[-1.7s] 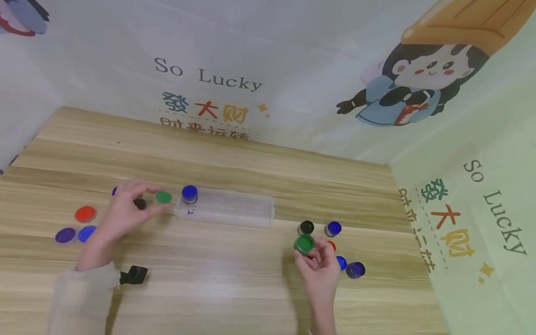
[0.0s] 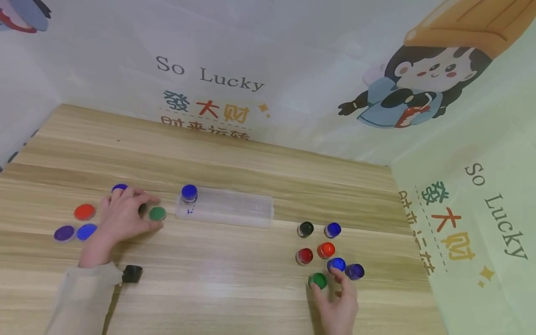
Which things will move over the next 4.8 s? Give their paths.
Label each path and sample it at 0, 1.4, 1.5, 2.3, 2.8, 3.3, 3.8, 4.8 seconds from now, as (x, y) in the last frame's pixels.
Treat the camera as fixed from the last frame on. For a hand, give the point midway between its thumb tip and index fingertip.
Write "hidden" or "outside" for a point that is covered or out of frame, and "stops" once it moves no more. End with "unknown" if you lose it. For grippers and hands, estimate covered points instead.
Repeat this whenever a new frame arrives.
blue paint jar: (190, 198) (190, 199) (189, 200) (191, 199) (192, 199) (203, 194) (221, 191) (222, 200)
blue jar lid: (189, 192) (190, 192) (189, 192) (190, 192) (191, 191) (202, 186) (220, 182) (221, 189)
left hand: (163, 208) (184, 198) (184, 198) (184, 198) (184, 198) (191, 185) (209, 179) (218, 188)
right hand: (310, 266) (194, 197) (194, 197) (191, 195) (192, 194) (200, 191) (216, 189) (216, 194)

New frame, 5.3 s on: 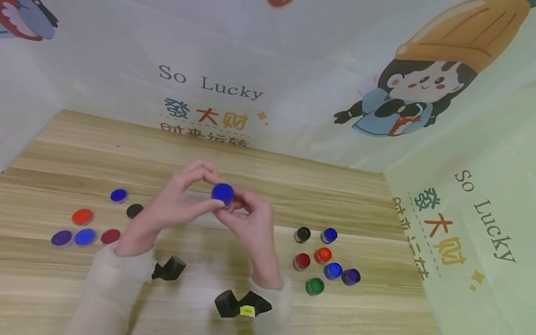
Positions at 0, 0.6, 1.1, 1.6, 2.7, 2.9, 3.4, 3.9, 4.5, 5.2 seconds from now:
blue paint jar: (223, 202) (222, 202) (221, 203) (218, 203) (219, 205) (218, 203) (220, 204) (219, 206) (222, 205) (251, 240)
blue jar lid: (222, 193) (221, 194) (220, 194) (218, 194) (217, 195) (217, 195) (219, 194) (217, 197) (203, 190) (164, 236)
left hand: (219, 194) (222, 195) (217, 196) (217, 196) (221, 193) (219, 195) (220, 194) (220, 197) (208, 192) (171, 234)
right hand: (217, 198) (216, 199) (215, 199) (215, 200) (214, 200) (214, 200) (215, 201) (215, 202) (217, 206) (243, 236)

